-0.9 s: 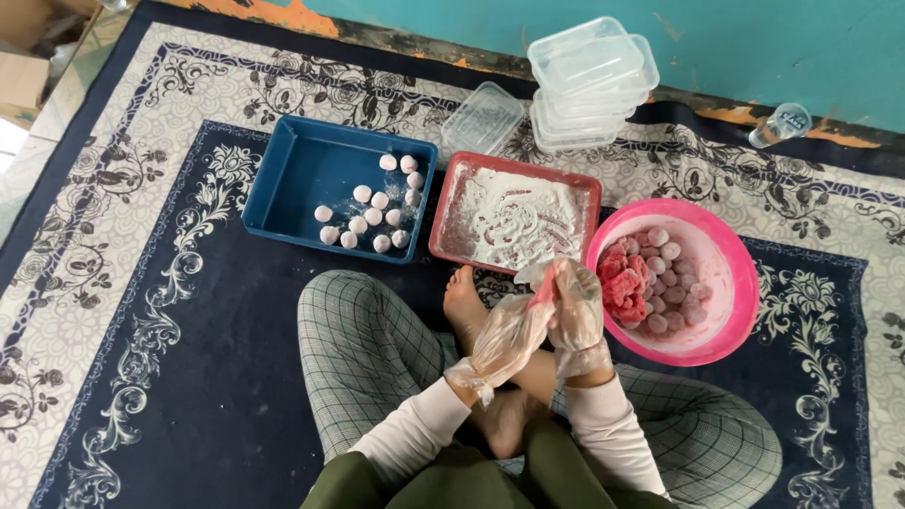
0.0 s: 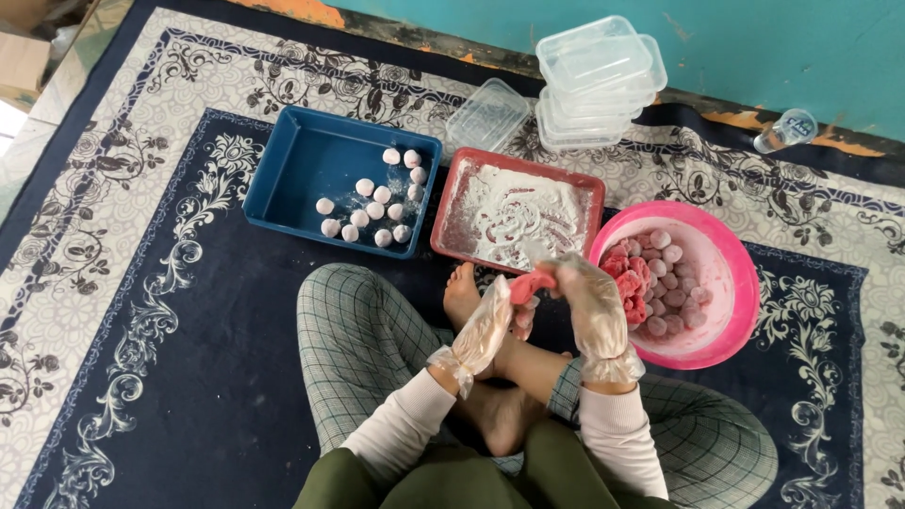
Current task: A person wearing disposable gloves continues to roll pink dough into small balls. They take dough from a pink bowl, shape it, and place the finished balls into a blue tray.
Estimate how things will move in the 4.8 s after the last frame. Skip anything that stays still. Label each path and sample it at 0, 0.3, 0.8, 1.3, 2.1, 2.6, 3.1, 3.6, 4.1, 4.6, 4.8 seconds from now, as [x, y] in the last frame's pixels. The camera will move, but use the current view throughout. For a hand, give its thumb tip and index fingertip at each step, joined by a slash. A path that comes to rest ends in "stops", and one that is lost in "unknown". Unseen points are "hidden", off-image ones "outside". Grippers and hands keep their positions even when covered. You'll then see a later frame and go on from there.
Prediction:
small piece of pink dough: [527, 286] [525, 291] [518, 294] [532, 296] [548, 293] [553, 299] [512, 274] [506, 292] [514, 296] [523, 292] [522, 295]
left hand: [513, 291]/[505, 304] [504, 289]/[478, 276] [477, 312]/[493, 318] [486, 281]/[477, 277] [489, 282]/[478, 274] [497, 284]/[495, 300] [506, 284]/[516, 290] [527, 296]/[521, 289] [505, 298]/[511, 315] [502, 322]/[490, 315] [540, 290]/[529, 306]
right hand: [564, 261]/[538, 262] [519, 315]/[516, 272] [543, 301]/[525, 269] [529, 287]/[521, 296] [560, 261]/[562, 286] [568, 258]/[563, 283] [535, 265]/[522, 269] [499, 312]/[496, 275] [529, 317]/[520, 272] [512, 306]/[518, 275] [521, 312]/[523, 273]

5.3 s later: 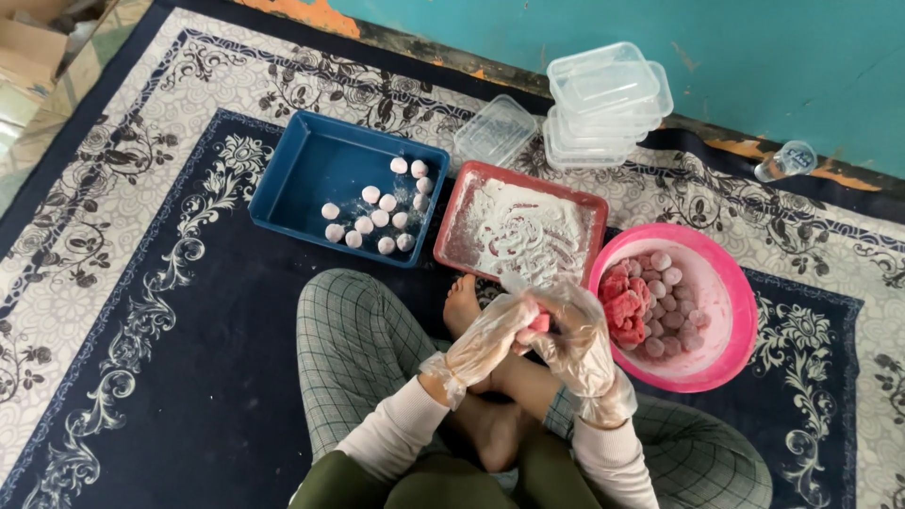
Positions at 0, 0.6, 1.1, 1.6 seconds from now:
small piece of pink dough: [537, 321] [563, 328] [572, 324] [568, 313]
left hand: [527, 303]/[515, 312] [553, 331]/[544, 349] [511, 352]/[533, 358] [546, 335]/[533, 358]
right hand: [523, 333]/[530, 292] [596, 292]/[570, 320] [607, 288]/[591, 299] [606, 274]/[597, 288]

